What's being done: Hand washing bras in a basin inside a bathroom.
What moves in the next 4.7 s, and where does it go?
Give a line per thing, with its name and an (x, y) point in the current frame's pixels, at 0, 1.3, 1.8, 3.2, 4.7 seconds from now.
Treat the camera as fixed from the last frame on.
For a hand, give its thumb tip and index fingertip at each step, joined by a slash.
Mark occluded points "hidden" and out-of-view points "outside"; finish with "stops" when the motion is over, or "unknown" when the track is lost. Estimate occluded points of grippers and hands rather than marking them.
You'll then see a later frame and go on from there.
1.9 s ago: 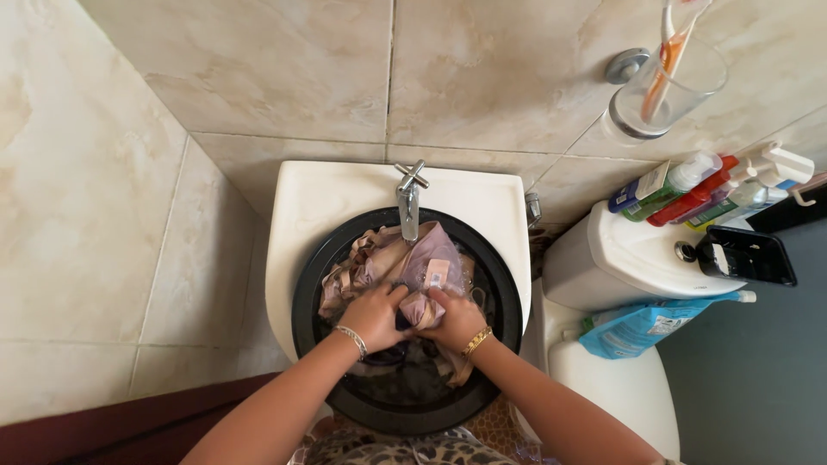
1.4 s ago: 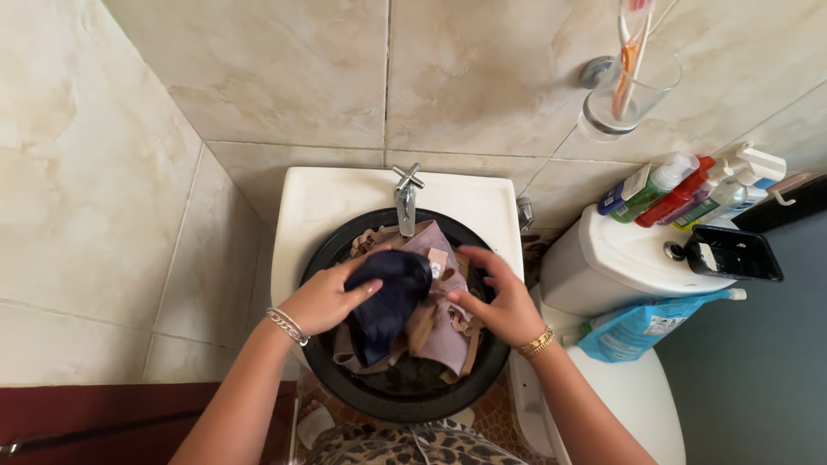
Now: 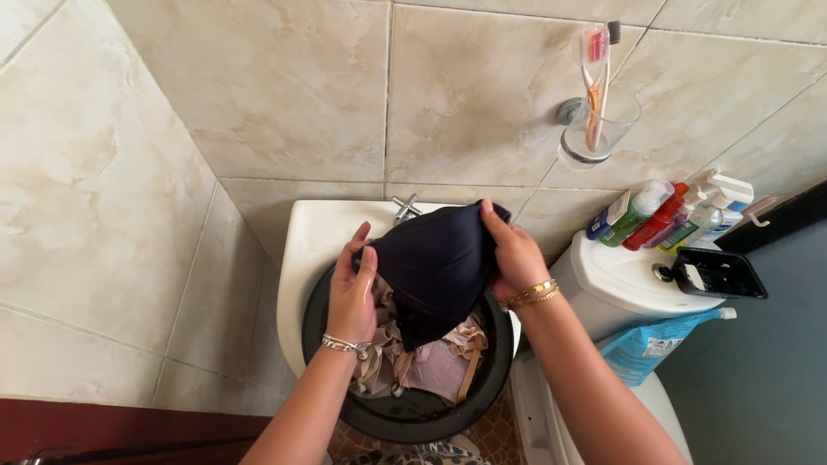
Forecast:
navy blue bra: (435, 269) (433, 282) (413, 303) (402, 349) (419, 272)
left hand: (370, 252)/(372, 242) (383, 268)/(401, 274) (441, 253)/(429, 268) (404, 391)/(387, 336) (393, 286)/(398, 259)
right hand: (488, 204)/(467, 216) (466, 227)/(452, 241) (396, 319)/(404, 315) (421, 389)/(437, 370) (439, 237)/(444, 239)

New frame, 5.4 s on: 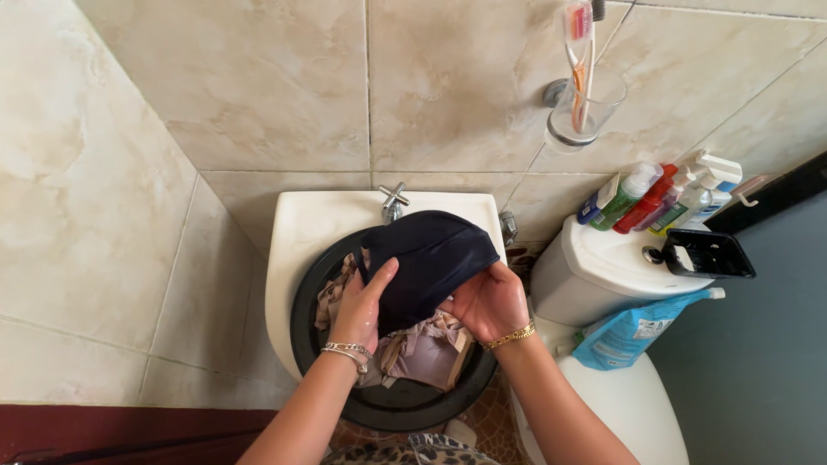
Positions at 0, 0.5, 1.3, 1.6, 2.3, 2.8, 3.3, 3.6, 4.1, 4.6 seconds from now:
navy blue bra: (426, 262) (383, 267) (412, 291) (398, 274) (387, 276) (427, 233) (421, 244) (449, 241) (424, 236) (455, 230)
left hand: (393, 264)/(395, 256) (383, 250)/(381, 241) (423, 350)/(363, 261) (401, 272)/(391, 251) (385, 220)/(400, 243) (390, 215)/(412, 220) (391, 268)/(401, 253) (414, 293)/(400, 265) (409, 233)/(395, 204) (401, 252)/(399, 245)
right hand: (486, 252)/(446, 242) (485, 276)/(440, 290) (445, 247)/(425, 258) (440, 265)/(405, 275) (397, 264)/(414, 273) (488, 184)/(455, 199) (453, 254)/(455, 221) (482, 249)/(468, 215) (480, 199)/(476, 152) (522, 167)/(506, 148)

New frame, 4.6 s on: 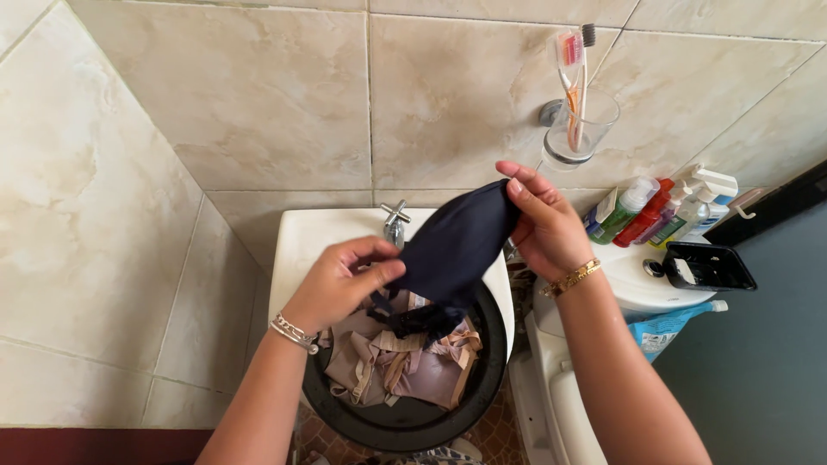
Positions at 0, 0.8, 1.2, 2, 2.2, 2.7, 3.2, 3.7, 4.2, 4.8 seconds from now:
navy blue bra: (452, 248) (442, 259) (446, 257) (436, 272) (432, 280) (446, 284) (405, 241) (431, 292) (404, 322) (474, 248)
left hand: (400, 270)/(398, 264) (424, 256)/(411, 245) (423, 255)/(413, 236) (398, 247)/(413, 247) (391, 241)/(411, 258) (410, 279)/(398, 236) (363, 268)/(341, 220) (421, 299)/(424, 289) (433, 264)/(427, 284) (456, 193)/(475, 225)
right hand: (516, 186)/(500, 167) (482, 199)/(475, 205) (490, 204)/(484, 203) (478, 221)/(469, 219) (482, 222)/(466, 223) (482, 201)/(467, 212) (475, 230)/(453, 231) (480, 236)/(415, 250) (395, 355)/(386, 336) (473, 266)/(483, 250)

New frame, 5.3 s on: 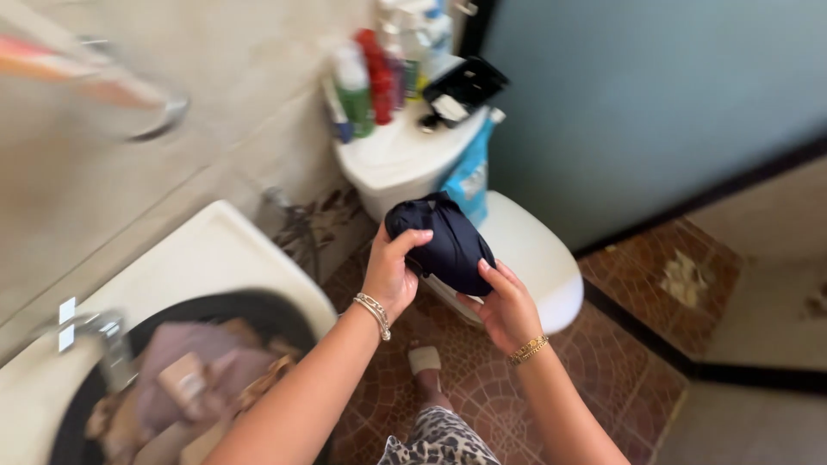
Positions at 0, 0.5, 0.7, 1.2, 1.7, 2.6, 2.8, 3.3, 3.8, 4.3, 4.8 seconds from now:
navy blue bra: (442, 243) (650, 183) (629, 206) (614, 224) (614, 187) (548, 225) (439, 276) stops
mauve padded bra: (191, 368) (191, 368) (191, 368) (191, 368) (191, 368) (191, 368) (191, 368) (191, 368) (161, 358) (155, 363) (179, 339)
left hand: (423, 234)/(417, 212) (531, 263)/(523, 261) (517, 266)/(510, 265) (526, 282)/(526, 271) (478, 238)/(472, 231) (502, 259)/(499, 259) (515, 229)/(514, 223) (228, 357)/(214, 343) (224, 402)/(211, 399) (224, 384)/(161, 382) (250, 359)/(181, 349)
right hand: (487, 261)/(472, 253) (594, 279)/(580, 278) (580, 281)/(581, 279) (571, 291)/(571, 283) (566, 263)/(547, 264) (531, 309)/(538, 313) (523, 302)/(521, 297) (320, 299)/(318, 280) (243, 297)/(241, 275) (242, 280)/(252, 265) (251, 260)/(251, 256)

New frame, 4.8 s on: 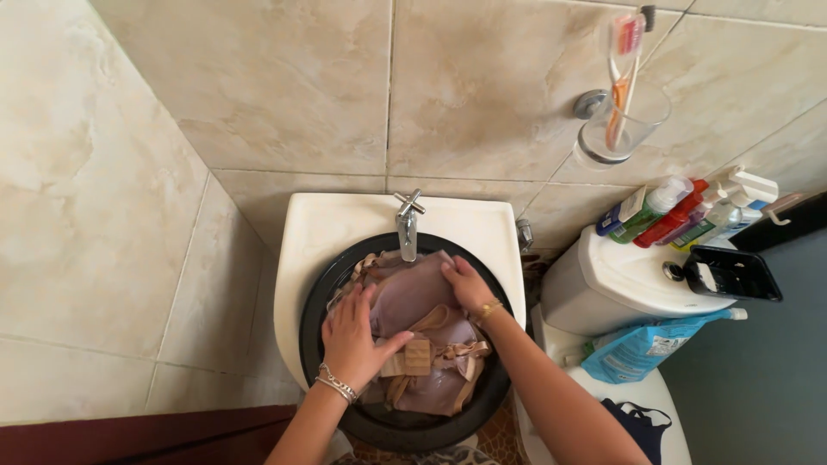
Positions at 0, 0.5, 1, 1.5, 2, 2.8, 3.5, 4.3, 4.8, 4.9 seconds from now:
mauve padded bra: (412, 292) (403, 243) (397, 284) (411, 299) (413, 284) (361, 303) (341, 326) (395, 316) (418, 313) (419, 311)
left hand: (407, 338)/(373, 287) (415, 318)/(351, 237) (344, 248)/(366, 220) (336, 311)/(366, 288) (390, 277)/(385, 256) (324, 254)/(333, 251) (284, 272)/(292, 267) (397, 354)/(411, 307) (423, 320)/(419, 276) (429, 328)/(427, 292)
right hand: (445, 264)/(444, 261) (465, 186)/(443, 169) (452, 283)/(423, 295) (461, 232)/(450, 249) (461, 227)/(439, 230) (429, 192)/(420, 216) (389, 199)/(399, 183) (477, 293)/(473, 287) (461, 297)/(382, 312) (479, 281)/(410, 271)

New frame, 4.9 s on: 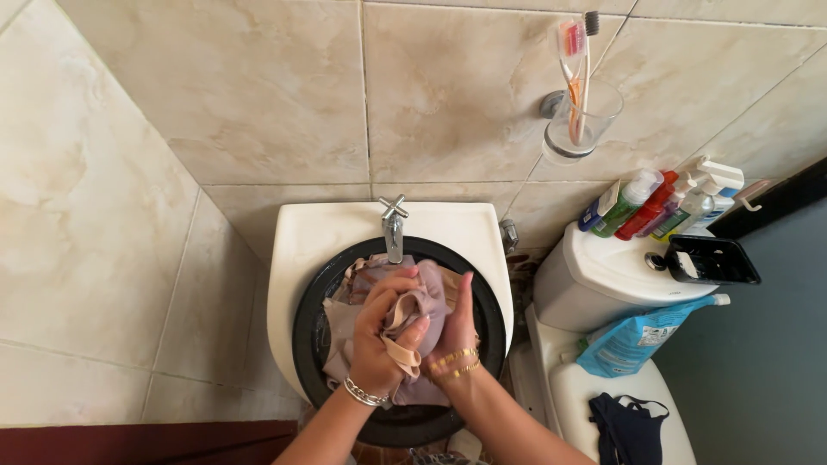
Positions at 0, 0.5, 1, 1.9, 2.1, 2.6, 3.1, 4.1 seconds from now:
mauve padded bra: (416, 307) (408, 290) (378, 273) (415, 308) (423, 299) (409, 283) (397, 256) (414, 318)
left hand: (426, 319)/(422, 286) (397, 254)/(411, 266) (359, 243)/(352, 240) (420, 308)/(407, 298) (430, 301)/(427, 283) (378, 254)/(389, 263) (359, 219)/(375, 231) (405, 341)/(414, 324)
right hand: (471, 276)/(406, 271) (391, 298)/(391, 286) (457, 256)/(446, 252) (464, 327)/(446, 348) (460, 285)/(385, 307) (403, 281)/(403, 271) (409, 244)/(406, 232) (458, 333)/(451, 351)

